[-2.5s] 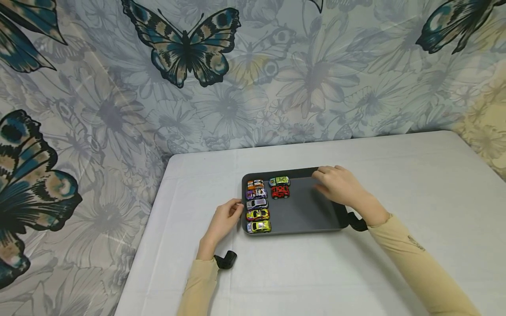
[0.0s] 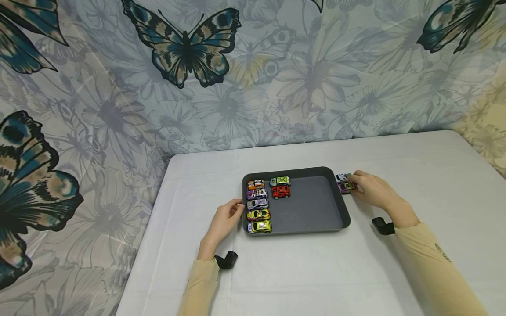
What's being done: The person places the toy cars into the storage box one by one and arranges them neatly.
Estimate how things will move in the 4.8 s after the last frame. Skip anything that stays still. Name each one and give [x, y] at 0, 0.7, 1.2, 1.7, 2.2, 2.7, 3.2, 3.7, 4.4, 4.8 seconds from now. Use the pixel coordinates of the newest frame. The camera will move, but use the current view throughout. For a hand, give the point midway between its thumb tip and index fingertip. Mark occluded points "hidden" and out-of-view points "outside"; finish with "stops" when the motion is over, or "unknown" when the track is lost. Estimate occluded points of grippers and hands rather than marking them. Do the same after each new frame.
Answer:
purple and green toy car: [349, 188] [350, 186] [349, 180] [336, 179] [320, 183] [306, 189] [295, 195] [288, 199] [285, 201] [284, 201]
right hand: [359, 188] [364, 187] [364, 182] [351, 182] [335, 185] [319, 191] [308, 197] [302, 201] [297, 202] [297, 203]

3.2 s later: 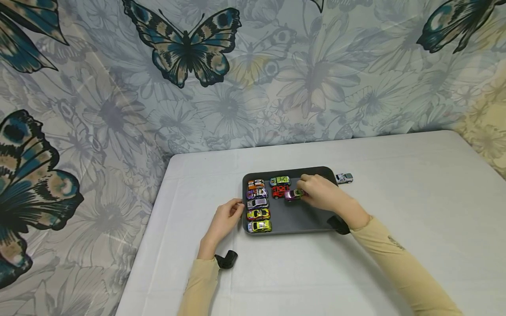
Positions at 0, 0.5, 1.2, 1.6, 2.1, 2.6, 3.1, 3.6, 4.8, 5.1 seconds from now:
purple and green toy car: [295, 195] [288, 198] [285, 201] stops
right hand: [308, 197] [302, 200] [297, 202] [297, 202] [297, 202] [297, 203] [297, 203] [299, 196] [347, 175] [350, 176]

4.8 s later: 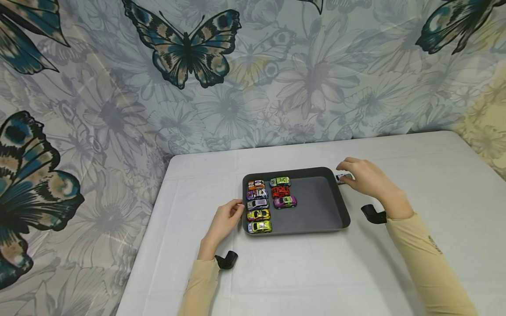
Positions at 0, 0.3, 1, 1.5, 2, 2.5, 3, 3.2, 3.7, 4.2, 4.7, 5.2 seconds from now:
silver and black toy car: [344, 178] [344, 178] [345, 178] [345, 178] [345, 178] [345, 178] [346, 178] [346, 176] [346, 171] [339, 168] [325, 175] [310, 185]
right hand: [347, 176] [350, 176] [352, 177] [352, 178] [351, 178] [351, 179] [355, 179] [357, 178] [358, 174] [352, 171] [338, 177] [323, 188]

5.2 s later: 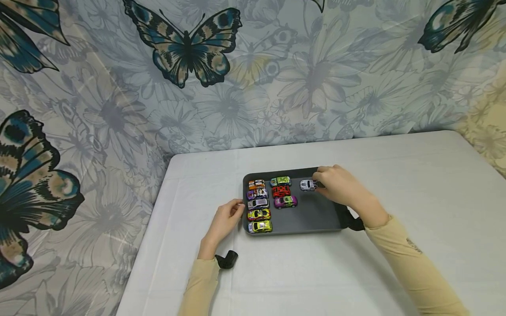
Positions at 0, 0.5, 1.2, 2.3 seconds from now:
silver and black toy car: [311, 185] [295, 200] [288, 210] [284, 214]
right hand: [324, 188] [308, 203] [300, 211] [299, 215]

